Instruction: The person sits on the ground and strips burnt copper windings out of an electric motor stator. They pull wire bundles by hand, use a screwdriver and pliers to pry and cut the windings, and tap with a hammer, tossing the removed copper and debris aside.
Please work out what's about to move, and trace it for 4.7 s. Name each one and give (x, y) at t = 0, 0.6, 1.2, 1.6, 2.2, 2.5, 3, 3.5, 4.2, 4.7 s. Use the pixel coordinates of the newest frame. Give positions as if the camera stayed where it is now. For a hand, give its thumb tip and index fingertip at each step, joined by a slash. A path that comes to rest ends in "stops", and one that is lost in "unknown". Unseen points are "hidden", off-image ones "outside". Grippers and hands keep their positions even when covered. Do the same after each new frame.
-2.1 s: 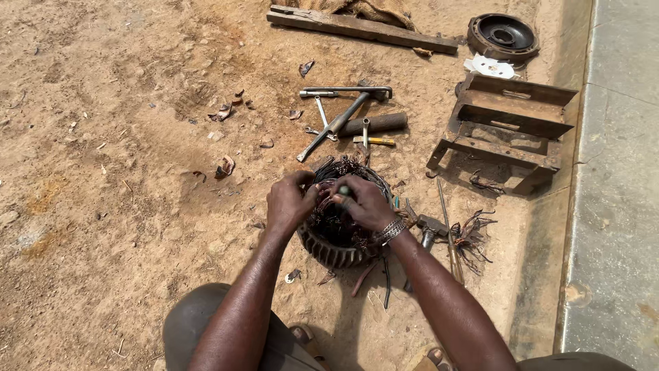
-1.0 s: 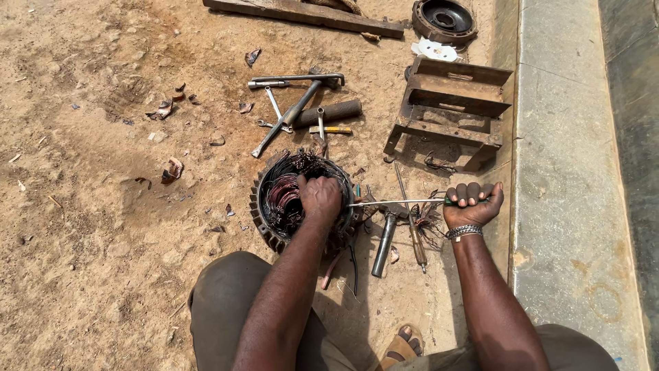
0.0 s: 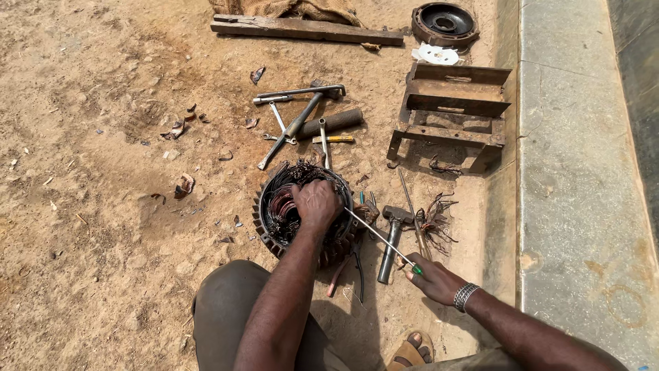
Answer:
green-handled screwdriver: (386, 242) (360, 221) (357, 185) (341, 206) (312, 230) (335, 232) (352, 228) (352, 228) (366, 233) (370, 198)
left hand: (326, 190)/(325, 195) (274, 187)/(244, 184) (271, 188)/(260, 201) (280, 185)/(258, 200) (280, 183)/(256, 198) (270, 189)/(259, 199) (273, 211)/(260, 214) (274, 202)/(258, 204) (273, 201)/(258, 198) (281, 196)/(267, 196)
right hand: (402, 271)/(401, 253) (387, 251)/(388, 244) (402, 198)/(391, 185) (395, 225)/(381, 212) (326, 258)/(348, 227) (366, 247)/(370, 223) (384, 205)/(385, 194) (368, 192)/(360, 208) (360, 269)/(369, 257) (434, 213)/(427, 203)

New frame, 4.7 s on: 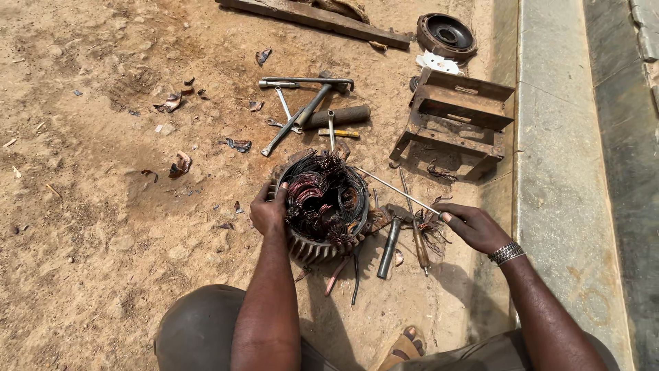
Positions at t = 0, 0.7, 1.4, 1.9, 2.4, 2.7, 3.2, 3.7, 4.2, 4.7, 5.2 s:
green-handled screwdriver: (406, 195) (398, 170) (377, 179) (329, 154) (333, 135) (309, 134) (371, 152) (367, 154) (362, 156) (442, 213) (406, 220)
left hand: (286, 185)/(270, 183) (288, 190)/(270, 188) (283, 200)/(267, 199) (274, 198)/(267, 204) (274, 198)/(266, 203) (268, 202)/(259, 208) (271, 197)/(265, 203) (266, 194)/(263, 202) (266, 190)/(262, 199) (265, 190)/(261, 199) (259, 195)/(254, 205)
right hand: (441, 214)/(433, 204) (436, 175)/(427, 167) (427, 160)/(413, 171) (348, 133)/(345, 156) (344, 116)/(344, 136) (257, 99)/(263, 119) (412, 114)/(400, 132) (352, 165)/(351, 188) (422, 146)/(409, 167) (431, 152)/(435, 161) (394, 219)/(400, 214)

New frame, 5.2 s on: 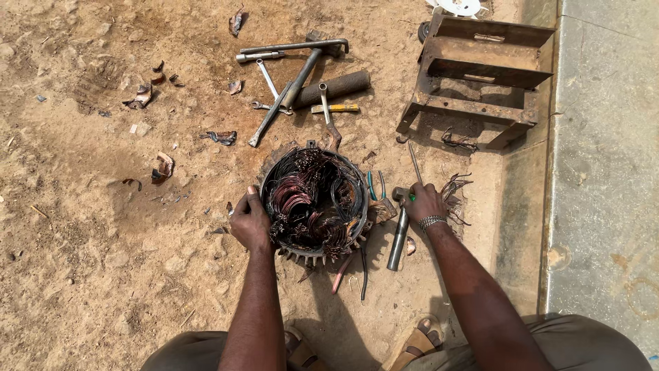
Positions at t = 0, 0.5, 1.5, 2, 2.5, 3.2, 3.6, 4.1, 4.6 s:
green-handled screwdriver: (417, 203) (444, 240) stops
teal-handled pliers: (377, 191) (375, 189) (395, 146) (371, 159) (357, 170) (348, 175) (349, 176) (359, 173) (370, 169)
left hand: (252, 189)/(249, 198) (247, 192)/(244, 201) (299, 121)/(300, 122) (352, 122)/(351, 113) (327, 124)/(324, 111) (318, 124)/(311, 119) (315, 127)/(317, 125) (364, 167)/(301, 119) (372, 179)/(316, 119)
right hand: (405, 200)/(411, 193) (378, 190)/(378, 183) (379, 155)/(377, 148) (351, 161)/(354, 156) (355, 176)/(360, 173) (354, 184)/(360, 181) (346, 184)/(352, 181) (332, 145)/(313, 118) (342, 154)/(326, 126)

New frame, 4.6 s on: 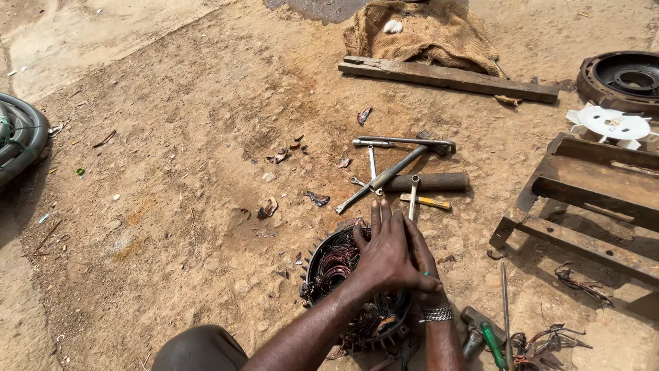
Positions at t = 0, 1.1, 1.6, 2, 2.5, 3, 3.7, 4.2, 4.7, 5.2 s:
teal-handled pliers: (426, 274) (423, 273) (481, 261) (442, 281) (453, 299) stops
wooden-handled screwdriver: (507, 314) (507, 314) (507, 314) (507, 314) (507, 314) (507, 314) (546, 330) (510, 294) (481, 273) (482, 278)
left hand: (435, 286)/(394, 208) (433, 272)/(428, 242) (379, 293)/(378, 268) (375, 314)/(375, 301) (357, 354)/(363, 340) (364, 307)/(374, 285) (363, 255)/(365, 239) (364, 273)/(366, 249) (303, 283)/(296, 255) (309, 293)/(305, 255)
right hand: (410, 249)/(407, 217) (428, 266)/(426, 254) (465, 246)/(474, 255) (428, 268)/(442, 270) (457, 286)/(471, 268) (527, 369)/(530, 366) (572, 307)/(566, 307) (505, 315)/(510, 306) (529, 325)/(530, 295) (517, 298)/(523, 293)

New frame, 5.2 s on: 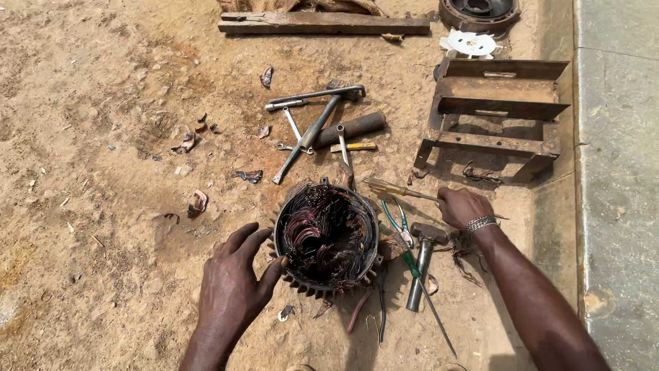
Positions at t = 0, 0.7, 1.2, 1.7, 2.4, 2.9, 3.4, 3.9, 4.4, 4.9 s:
wooden-handled screwdriver: (417, 195) (355, 229) (349, 245) outside (331, 253) (481, 252) outside (497, 200) (434, 217) (422, 217)
left hand: (283, 264)/(264, 231) (174, 229)/(160, 214) (132, 227)/(121, 215) (107, 235)/(103, 222) (45, 254)/(73, 232) (19, 267)/(56, 241) (45, 252)/(79, 230) (70, 239)/(103, 222) (90, 224)/(122, 209) (102, 218)/(132, 205)
right hand: (441, 203)/(442, 198) (367, 282)/(360, 290) (360, 275)/(366, 272) outside (370, 313)/(379, 285) outside (625, 286)/(620, 282) (501, 288)/(484, 282) (443, 292)/(433, 288) (407, 295)/(409, 291)

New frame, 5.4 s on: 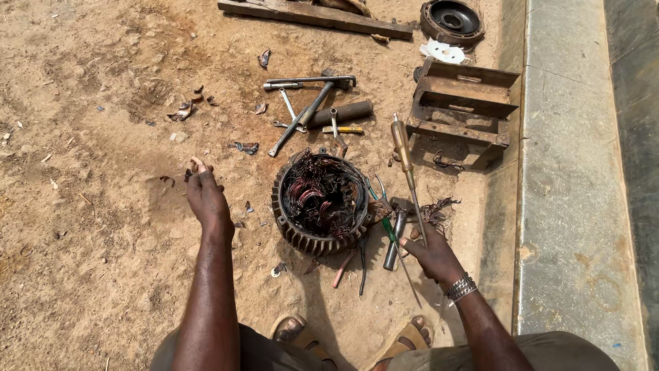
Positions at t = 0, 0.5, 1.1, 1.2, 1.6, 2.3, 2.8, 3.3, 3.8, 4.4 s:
green-handled screwdriver: (401, 259) (401, 259) (401, 259) (401, 259) (401, 259) (423, 170) (418, 207) (416, 209) (397, 246) (378, 220)
wooden-handled screwdriver: (411, 182) (395, 158) (407, 189) stops
left hand: (208, 174)/(214, 174) (266, 242)/(273, 233) (260, 212)/(275, 218) (255, 191)/(267, 202) (262, 195)/(273, 202) (266, 194)/(268, 205) (268, 176)/(266, 176) (341, 199)/(343, 194) (336, 197)/(344, 185) (340, 200)/(345, 177)
right hand: (403, 241)/(413, 240) (377, 173)/(384, 155) (362, 147)/(359, 161) (370, 158)/(368, 171) (356, 135)/(350, 139) (444, 158)/(436, 170) (478, 173)/(457, 185) (437, 184)/(438, 188) (406, 267)/(399, 238) (389, 245)/(389, 224)

